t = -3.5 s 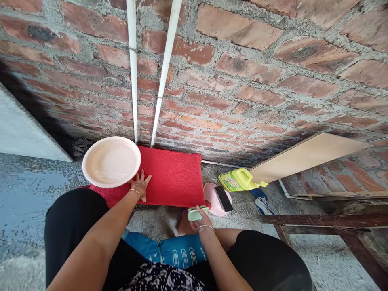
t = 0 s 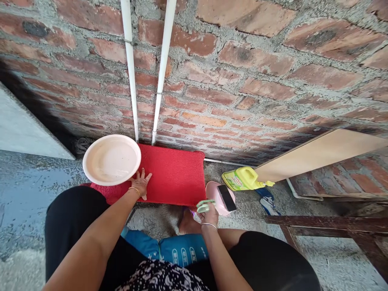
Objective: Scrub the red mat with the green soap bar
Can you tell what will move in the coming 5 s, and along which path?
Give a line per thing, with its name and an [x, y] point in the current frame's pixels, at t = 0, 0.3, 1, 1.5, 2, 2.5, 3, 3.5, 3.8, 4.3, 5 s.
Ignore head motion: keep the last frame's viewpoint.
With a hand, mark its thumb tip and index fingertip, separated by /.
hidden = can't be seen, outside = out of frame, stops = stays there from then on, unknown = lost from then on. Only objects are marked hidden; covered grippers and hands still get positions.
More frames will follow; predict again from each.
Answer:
pale green soap bar: [204, 207] [184, 200] [190, 197] [162, 199] [177, 194] [205, 197] [154, 193] [176, 185] [146, 183] [167, 183] [205, 190]
left hand: [144, 202]/[151, 173] [143, 201]/[151, 173] [144, 201]/[151, 173] [145, 202]/[151, 173] [146, 202]/[151, 173] [147, 202]/[151, 173] [146, 200]/[146, 176] [139, 188]/[139, 177] stops
right hand: [202, 199]/[203, 197] [184, 207]/[189, 195] [188, 204]/[193, 193] [164, 208]/[164, 194] [175, 201]/[180, 190] [197, 198]/[206, 192] [154, 201]/[157, 188] [171, 189]/[179, 181] [145, 190]/[149, 179] [163, 189]/[169, 180] [197, 188]/[207, 188]

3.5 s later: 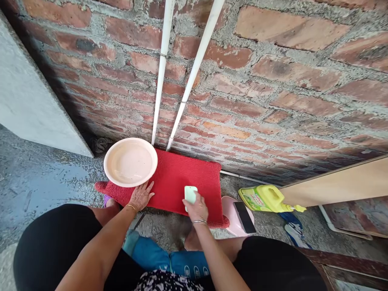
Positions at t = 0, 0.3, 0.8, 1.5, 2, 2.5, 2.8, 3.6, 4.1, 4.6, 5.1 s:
pale green soap bar: [190, 196] [160, 189] [181, 192] [222, 206] [196, 195] [188, 190] [158, 183] [196, 188] [194, 188] [173, 184] [203, 188]
right hand: [185, 200]/[194, 192] [159, 196]/[163, 185] [177, 198]/[183, 190] [213, 203]/[224, 203] [193, 200]/[200, 193] [183, 194]/[190, 188] [157, 191]/[160, 180] [190, 192]/[198, 186] [191, 194]/[197, 186] [171, 191]/[175, 181] [195, 191]/[203, 185]

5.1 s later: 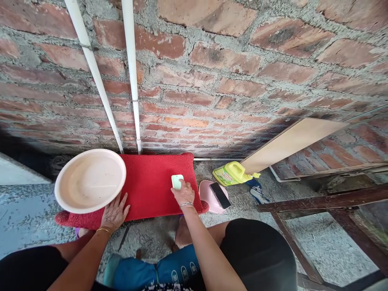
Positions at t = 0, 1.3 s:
pale green soap bar: [178, 183] [157, 184]
right hand: [171, 189]/[178, 180] [155, 195]/[159, 181]

